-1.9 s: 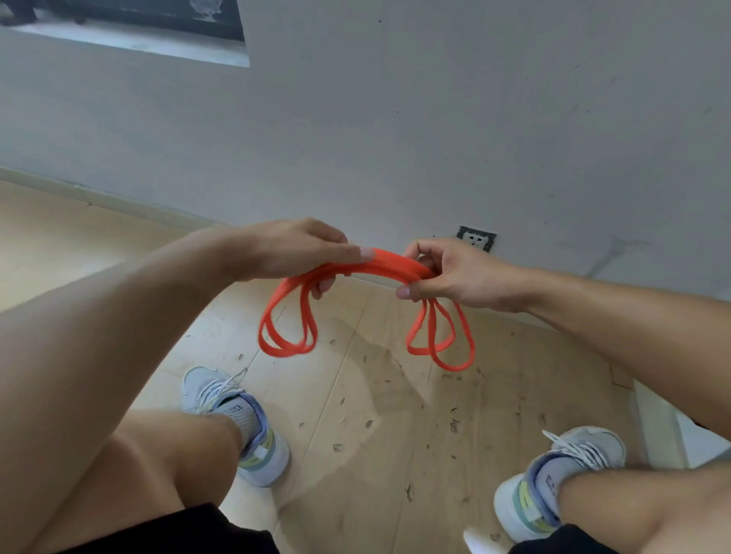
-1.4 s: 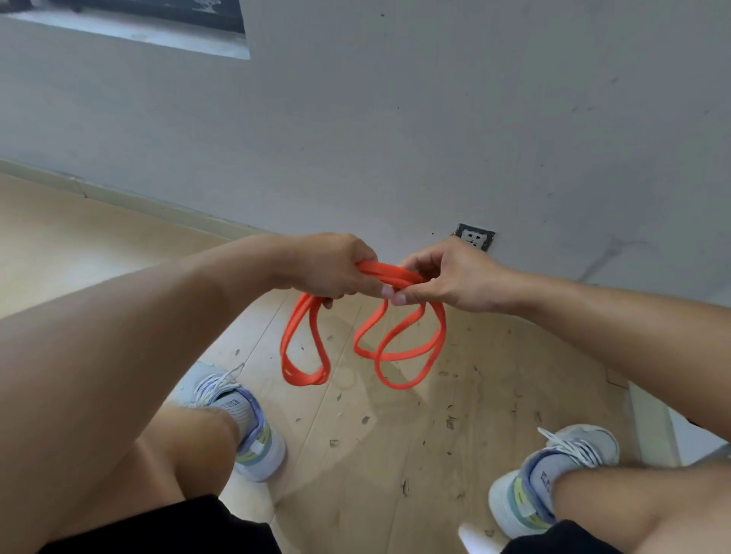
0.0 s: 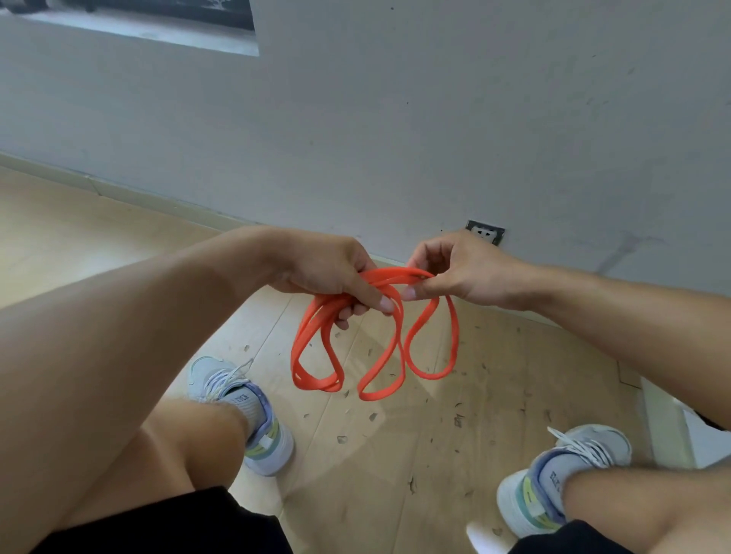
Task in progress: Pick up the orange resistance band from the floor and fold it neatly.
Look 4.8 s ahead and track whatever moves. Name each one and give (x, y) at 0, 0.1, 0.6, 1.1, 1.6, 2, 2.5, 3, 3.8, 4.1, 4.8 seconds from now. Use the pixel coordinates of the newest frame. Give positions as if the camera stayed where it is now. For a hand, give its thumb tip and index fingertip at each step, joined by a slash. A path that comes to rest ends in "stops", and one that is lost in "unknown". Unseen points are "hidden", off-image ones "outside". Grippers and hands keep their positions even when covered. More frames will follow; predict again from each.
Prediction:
orange resistance band: (371, 286) (373, 286) (373, 284) (376, 284) (345, 256) (335, 242) (330, 249) (377, 267) (385, 264) (382, 257) (392, 245)
left hand: (390, 309)/(373, 313) (388, 308)/(373, 315) (376, 310)/(375, 315) (397, 277)/(377, 303) (354, 238)/(333, 257) (329, 222)/(311, 242) (338, 233)/(320, 256) (402, 246)/(377, 276) (394, 285)/(382, 282) (398, 272)/(385, 271) (382, 283)/(388, 268)
right hand: (400, 299)/(407, 287) (400, 302)/(406, 287) (400, 288)/(400, 284) (424, 269)/(418, 298) (454, 284)/(446, 290) (481, 268)/(474, 267) (480, 308)/(476, 302) (414, 292)/(384, 261) (392, 293)/(395, 285) (386, 279)/(387, 276) (404, 254)/(400, 245)

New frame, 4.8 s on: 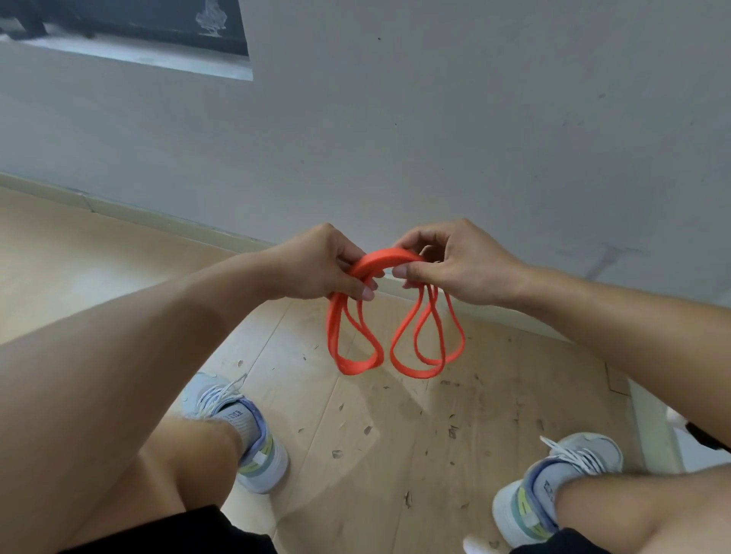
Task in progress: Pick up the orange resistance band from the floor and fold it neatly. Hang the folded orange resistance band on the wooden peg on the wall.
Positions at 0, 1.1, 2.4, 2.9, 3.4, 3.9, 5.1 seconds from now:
orange resistance band: (383, 260) (459, 174) (480, 175) (463, 164) (494, 39) hidden outside
left hand: (373, 297)/(379, 283) (455, 177)/(435, 167) (485, 189)/(473, 168) (460, 174)/(452, 162) (480, 64)/(475, 45) unknown
right hand: (393, 269)/(390, 260) (473, 195)/(488, 166) (493, 189)/(510, 171) (474, 175)/(482, 159) (498, 58)/(511, 29) unknown

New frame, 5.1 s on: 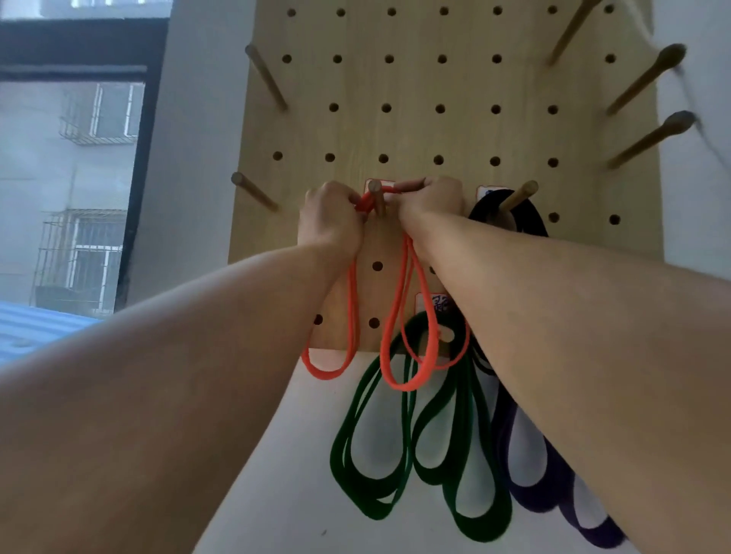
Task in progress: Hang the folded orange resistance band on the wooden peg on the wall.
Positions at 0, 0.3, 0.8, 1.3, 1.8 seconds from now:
left hand: (352, 210)/(365, 211) (361, 216)/(372, 220) (345, 257)/(350, 249) (385, 305)/(368, 284) (373, 315)/(363, 305)
right hand: (386, 196)/(395, 188) (388, 209)/(389, 198) (387, 258)/(392, 265) (413, 270)/(411, 278) (396, 298)/(403, 301)

